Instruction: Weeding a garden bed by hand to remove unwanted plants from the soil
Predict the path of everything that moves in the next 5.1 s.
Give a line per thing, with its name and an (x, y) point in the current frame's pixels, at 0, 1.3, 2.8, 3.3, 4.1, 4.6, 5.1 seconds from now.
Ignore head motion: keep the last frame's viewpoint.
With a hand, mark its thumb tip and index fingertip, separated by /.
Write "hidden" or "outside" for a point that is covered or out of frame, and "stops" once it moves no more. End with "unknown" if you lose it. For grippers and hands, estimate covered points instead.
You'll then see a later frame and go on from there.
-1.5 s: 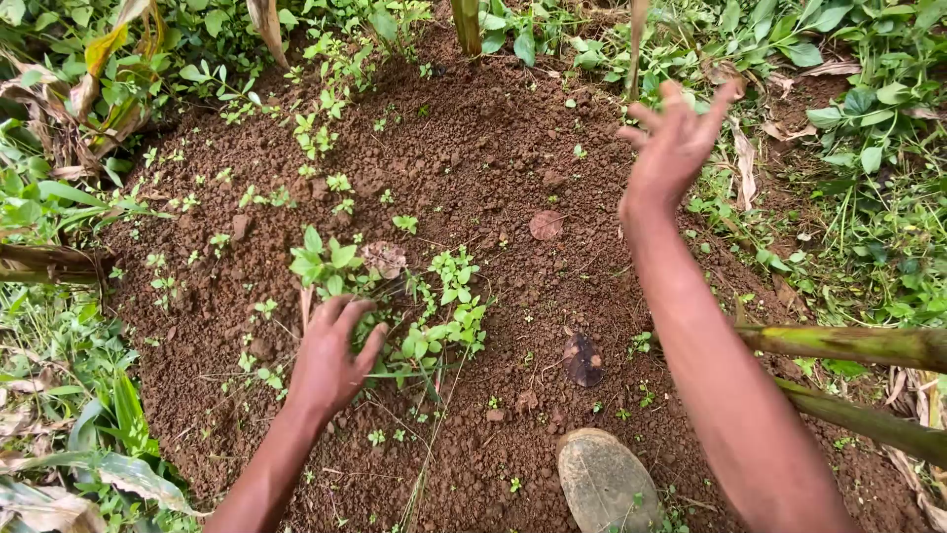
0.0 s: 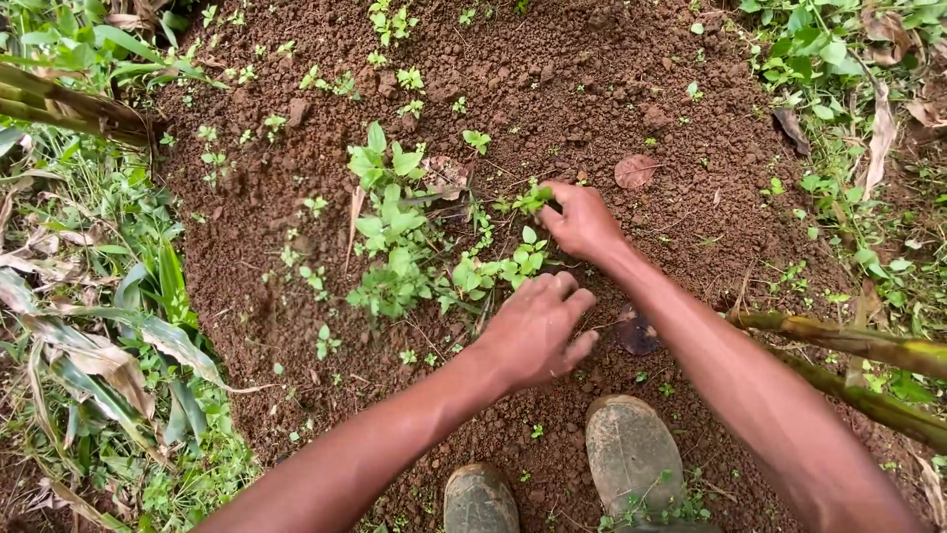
bunch of leafy weeds and grass: (533, 198) (572, 212) (518, 203) (573, 162) (529, 216) (518, 220) (515, 235)
left hand: (583, 341)/(585, 305) (444, 266)/(436, 284) (461, 282)/(448, 276) (457, 288)/(440, 282) (475, 323)/(463, 251) (447, 289)/(442, 286) (449, 284)/(445, 301)
right hand: (544, 215)/(532, 200) (576, 225)/(564, 222) (539, 215)/(518, 204) (567, 180)/(556, 193) (529, 233)/(531, 219) (541, 229)/(534, 216) (536, 252)/(536, 243)

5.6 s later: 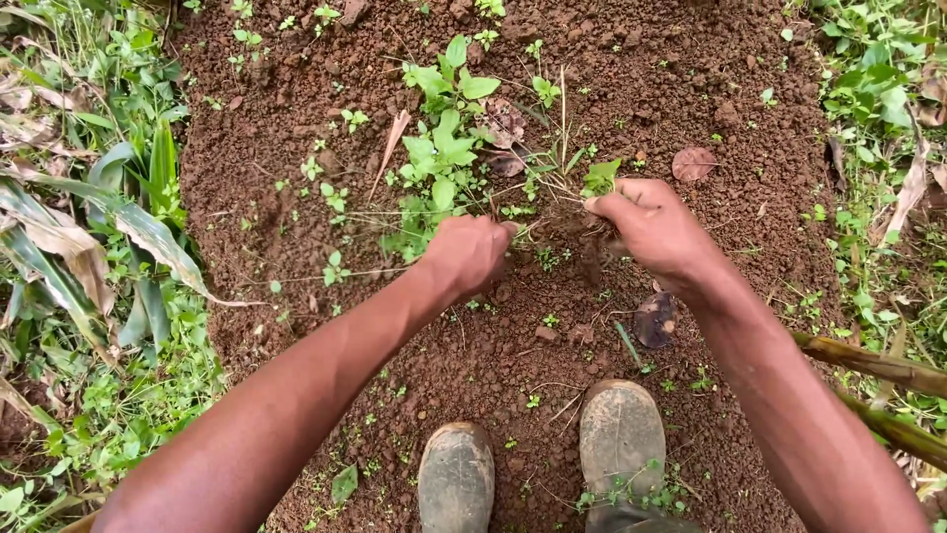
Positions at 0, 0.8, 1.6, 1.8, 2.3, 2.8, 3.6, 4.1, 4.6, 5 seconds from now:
bunch of leafy weeds and grass: (595, 181) (560, 207) (657, 119) hidden hidden hidden hidden hidden hidden hidden
bunch of broad-leaved weeds: (440, 151) (440, 151) (440, 151) (440, 151) (440, 151) (440, 151) (440, 151) (411, 239) (438, 210) (323, 163)
left hand: (499, 236)/(497, 254) (499, 228)/(517, 204) (480, 218)/(485, 156) (477, 227)/(478, 185) (491, 253)/(499, 216) (467, 203)/(436, 178) (428, 225)/(417, 250) (411, 264)/(381, 228) (415, 214)/(408, 220) (327, 200)/(325, 186)
right hand: (605, 211)/(609, 227) (552, 235)/(543, 220) (668, 118)/(652, 117) outside (543, 209)/(550, 157) (532, 189)/(529, 183) (576, 216)/(573, 215) (576, 210)/(573, 210) (579, 209)/(572, 210) (546, 212)/(538, 209)

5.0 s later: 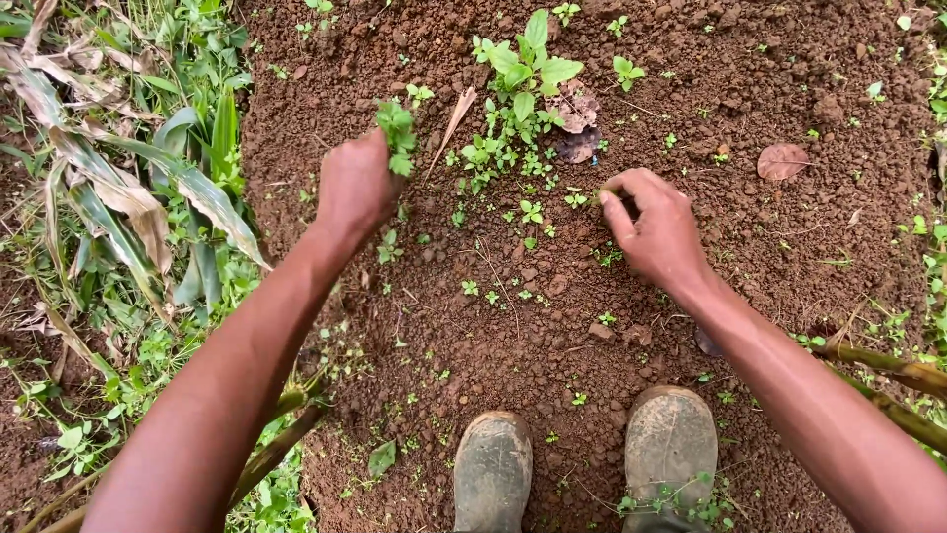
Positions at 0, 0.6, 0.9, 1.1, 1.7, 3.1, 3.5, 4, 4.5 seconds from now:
bunch of broad-leaved weeds: (395, 136) (464, 186) (479, 184) (473, 169) (494, 154) (545, 109) (503, 134) (579, 179) (598, 206)
tiny green sprig: hidden (528, 215) (544, 243) (580, 204) (631, 182) (633, 185) (638, 182) hidden hidden
left hand: (386, 174)/(384, 160) (456, 211)/(445, 200) (454, 196)/(450, 199) (450, 183)/(446, 193) (460, 175)/(492, 140) (486, 126)/(522, 110) (489, 172)/(505, 155) (522, 219)/(537, 193) (579, 265)/(569, 173)
right hand: (613, 201)/(604, 198) (540, 223)/(530, 215) (551, 253)/(539, 253) (582, 221)/(572, 216) (629, 195)/(620, 189) (628, 190)/(618, 189) (633, 188)/(623, 186) (566, 201)/(585, 180) (579, 208)/(576, 189)

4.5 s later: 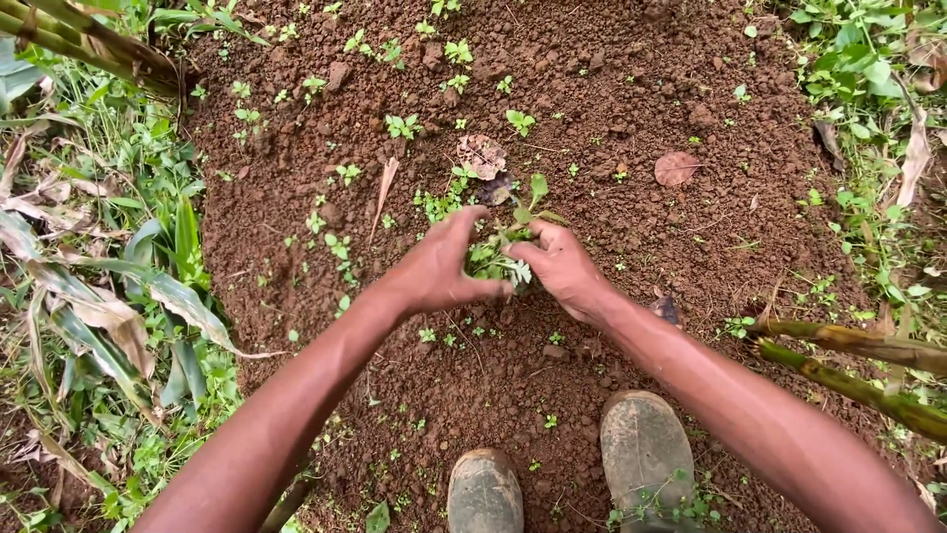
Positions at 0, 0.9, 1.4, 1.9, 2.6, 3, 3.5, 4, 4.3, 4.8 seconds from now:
handful of leafy seedlings: hidden hidden hidden hidden (437, 231) (438, 229) (416, 203) (419, 205) stops
small tuft of seedlings: hidden (463, 177) (463, 177) (463, 177) (463, 177) (467, 179) (458, 188) (494, 209) (482, 227) (487, 213)
left hand: (507, 301)/(485, 221) (451, 242)/(446, 199) (432, 222)/(454, 208) (410, 188)/(416, 184) (425, 222)/(432, 222) (442, 236)/(438, 210) (408, 209)/(421, 201) (439, 243)/(461, 220) (433, 222)/(448, 220) (414, 212)/(421, 215)
right hand: (503, 249)/(502, 231) (508, 256)/(505, 224) (501, 213)/(493, 210) (469, 207)/(466, 197) (482, 172)/(477, 171) (476, 180)/(470, 188) (467, 195)/(462, 187) (495, 213)/(490, 208) (485, 233)/(484, 220) (481, 211)/(475, 209)

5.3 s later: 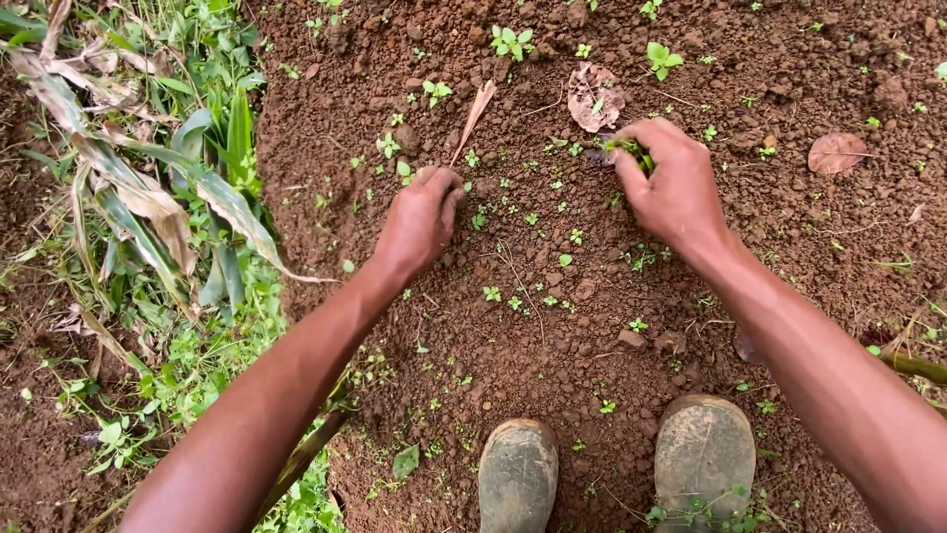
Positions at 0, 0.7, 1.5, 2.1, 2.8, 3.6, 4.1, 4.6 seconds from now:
handful of leafy seedlings: hidden hidden (387, 190) (425, 173) (396, 142) (455, 93) (508, 45) (514, 35)
small tuft of seedlings: (627, 150) (532, 219) (572, 214) (571, 215) (569, 218) (567, 226) (558, 228) (557, 230)
left hand: (456, 200)/(461, 204) (419, 244)/(418, 244) (373, 203)/(389, 203) (404, 172)/(420, 167) (376, 145)/(391, 147) (440, 109)/(455, 98) (520, 66)/(514, 37) (490, 50)/(513, 29)
right hand: (625, 160)/(612, 147) (551, 232)/(547, 223) (571, 222)/(568, 214) (572, 221)/(571, 215) (571, 224)/(567, 211) (569, 228)/(564, 221) (566, 236)/(560, 220) (567, 237)/(562, 224)

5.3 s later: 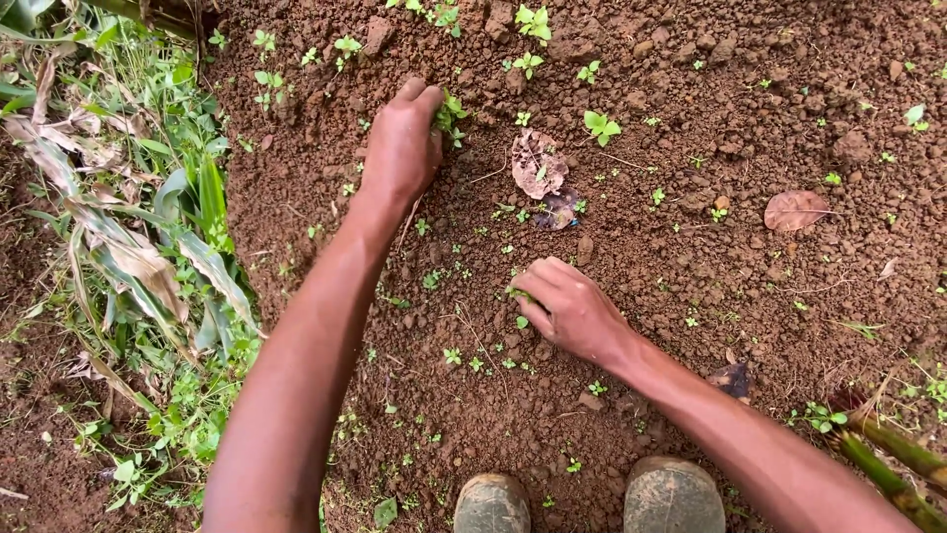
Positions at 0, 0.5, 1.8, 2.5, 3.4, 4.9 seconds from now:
handful of leafy seedlings: (448, 116) (463, 166) (549, 262) hidden hidden hidden
small tuft of seedlings: (516, 293) (630, 154) (562, 256) hidden hidden hidden
left hand: (416, 119)/(446, 107) (450, 180)/(470, 161) (553, 298)/(545, 261) (492, 280)/(481, 255) (523, 323)/(537, 289) (518, 308)/(521, 301)
right hand: (518, 298)/(512, 285) (626, 164)/(617, 148) (549, 275)/(550, 258) outside (594, 252)/(586, 249) (594, 330)/(587, 328)

